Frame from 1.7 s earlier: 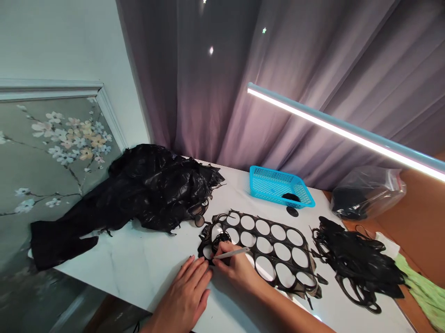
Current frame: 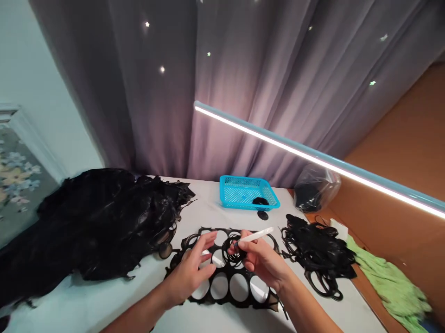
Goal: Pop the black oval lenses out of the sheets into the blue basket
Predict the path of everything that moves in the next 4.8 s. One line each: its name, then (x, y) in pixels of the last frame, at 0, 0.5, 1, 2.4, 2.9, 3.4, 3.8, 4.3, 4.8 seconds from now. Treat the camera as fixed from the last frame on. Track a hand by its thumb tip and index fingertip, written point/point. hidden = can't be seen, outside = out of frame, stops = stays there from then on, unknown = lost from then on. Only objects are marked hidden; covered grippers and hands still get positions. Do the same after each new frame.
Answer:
slim white metal tweezers: (256, 235) (278, 230) (280, 227) (288, 242) (283, 248) (276, 255) (391, 263) (322, 242) (311, 240)
black sheet with empty holes: (226, 272) (226, 272) (226, 272) (226, 272) (233, 269) (241, 266) (330, 245) (306, 247) (311, 242)
bundle of thin black rings: (234, 250) (257, 237) (253, 230) (250, 233) (257, 235) (256, 231) (252, 227) (240, 213) (259, 194)
left hand: (208, 265)/(218, 236) (260, 247)/(263, 224) (253, 230)/(254, 218) (254, 222)/(255, 214) (259, 224)/(260, 214) (250, 208)/(259, 211) (247, 207)/(252, 208) (252, 211)/(254, 203) (272, 189)/(268, 185)
right hand: (239, 243)/(245, 246) (268, 237)/(269, 238) (270, 231)/(271, 233) (272, 221)/(263, 224) unknown

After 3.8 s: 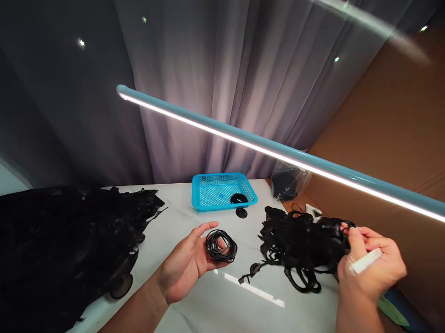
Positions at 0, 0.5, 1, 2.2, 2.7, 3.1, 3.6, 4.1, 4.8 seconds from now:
slim white metal tweezers: (364, 262) (298, 244) (288, 243) (245, 234) (244, 193) (244, 203) (159, 242) (121, 236) (82, 230)
black sheet with empty holes: (306, 245) (281, 249) (284, 242) hidden hidden hidden hidden hidden hidden
bundle of thin black rings: (220, 246) (212, 225) (237, 193) (239, 203) stops
black sheet filled with oval lenses: hidden hidden hidden hidden hidden hidden (102, 244) (86, 247) outside
left hand: (211, 225)/(219, 223) (222, 223)/(226, 211) (247, 186)/(244, 183) (86, 228)/(87, 219) (89, 233)/(90, 226) (76, 241)/(83, 232) (85, 244)/(85, 236) (66, 231)/(66, 227) unknown
right hand: (345, 227)/(357, 246) (291, 223)/(303, 238) (282, 222)/(291, 234) (243, 227)/(247, 228) (235, 186)/(238, 187) (243, 196)/(245, 198) (141, 232)/(146, 243) (127, 226)/(126, 228) (65, 215)/(84, 217)

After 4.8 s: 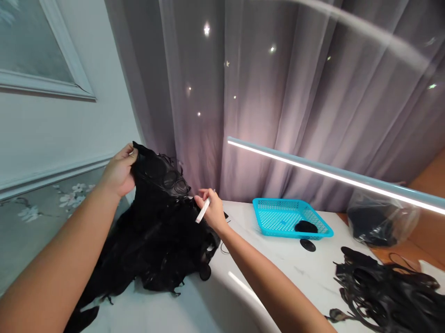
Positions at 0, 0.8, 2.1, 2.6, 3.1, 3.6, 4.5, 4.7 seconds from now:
slim white metal tweezers: (203, 210) (276, 251) (325, 253) (414, 296) (389, 321) (414, 301) (347, 282) (343, 281)
black sheet filled with oval lenses: (163, 190) (243, 236) (270, 257) (282, 243) (280, 305) (286, 300) stops
single thin black ring: hidden hidden hidden hidden (238, 239) (238, 239) (251, 226) (255, 239)
pile of black sheet scraps: (386, 294) (386, 294) (386, 294) (386, 294) (386, 294) (437, 302) stops
right hand: (198, 199)/(204, 203) (251, 236)/(263, 225) (296, 222)/(294, 230) (348, 258)/(344, 271) (381, 311)/(381, 305) (427, 293)/(412, 288) (340, 272)/(348, 275) (346, 271)/(346, 271)

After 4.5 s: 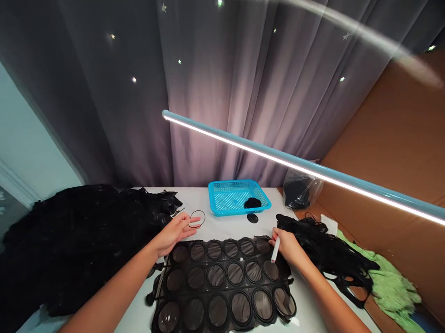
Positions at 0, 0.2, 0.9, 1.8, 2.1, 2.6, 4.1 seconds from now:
slim white metal tweezers: (276, 248) (274, 248) (288, 252) (272, 284) (310, 250) (302, 248) (306, 260)
single thin black ring: (197, 218) (196, 233) (244, 255) (235, 255) (235, 253) (234, 253) (240, 263)
left hand: (193, 217)/(192, 226) (206, 228)/(200, 238) (224, 223)/(243, 228) (225, 233)/(247, 238) (222, 228)/(249, 235) (233, 245)/(245, 235) (239, 266)/(249, 276)
right hand: (273, 241)/(277, 242) (276, 239)/(276, 240) (259, 238)/(256, 247) (251, 260)/(264, 266) (288, 226)/(274, 227) (278, 227)/(270, 225) (281, 237)/(271, 241)

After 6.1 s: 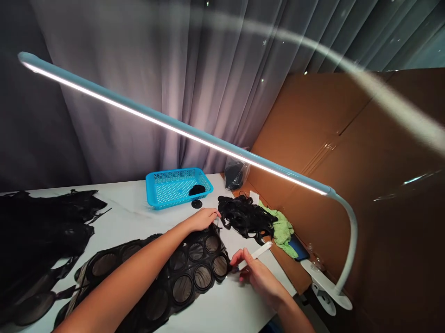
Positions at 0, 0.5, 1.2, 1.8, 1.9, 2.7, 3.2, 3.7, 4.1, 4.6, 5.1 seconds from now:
slim white metal tweezers: (256, 254) (266, 250) (238, 266) (238, 264) (238, 264) (239, 232) (227, 240) (225, 245) (236, 216) (218, 222) (214, 229)
single thin black ring: (217, 222) (201, 270) (192, 314) (192, 314) (192, 314) (192, 314) (192, 314) (192, 314) (192, 314) hidden hidden
left hand: (222, 219)/(222, 214) (205, 259)/(211, 259) (213, 305)/(219, 279) (212, 300)/(219, 279) (212, 299)/(219, 279) (210, 289)/(219, 281) (204, 279)/(210, 259) (203, 279)/(211, 260) (202, 278)/(211, 259) (200, 264)/(206, 245) (200, 264)/(207, 246)
right hand: (246, 247)/(234, 264) (249, 243)/(241, 256) (221, 271)/(227, 278) (223, 270)/(228, 276) (222, 271)/(227, 278) (225, 231)/(223, 235) (214, 248)/(218, 254) (212, 253)/(212, 258) (226, 216)/(226, 221) (206, 231)/(211, 234) (215, 221)/(213, 226)

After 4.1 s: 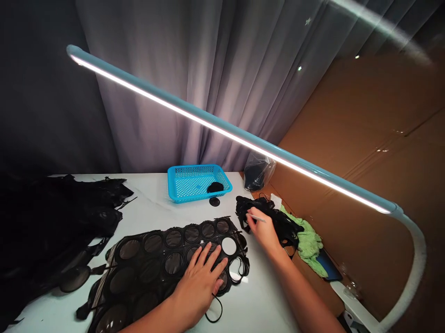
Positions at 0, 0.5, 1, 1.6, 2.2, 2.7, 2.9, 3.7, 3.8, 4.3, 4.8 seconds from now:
slim white metal tweezers: (257, 217) (236, 221) (232, 228) (221, 225) (221, 227) (237, 211) (268, 204) (221, 224) (221, 226) (219, 212) (229, 246)
left hand: (217, 275)/(227, 258) (216, 260)/(223, 243) (216, 261)/(223, 243) (202, 266)/(208, 245) (202, 265)/(208, 245) (201, 265)/(208, 247) (201, 264)/(208, 247) (203, 264)/(211, 248) (204, 264)/(210, 248) (203, 264)/(209, 248) (199, 287)/(213, 267)
right hand: (246, 216)/(245, 221) (224, 228)/(229, 232) (232, 220)/(230, 224) (208, 235)/(212, 238) (208, 238)/(210, 241) (228, 209)/(231, 215) (255, 205)/(256, 209) (209, 234)/(213, 236) (209, 234)/(213, 236) (227, 214)/(225, 218) (213, 257)/(213, 261)

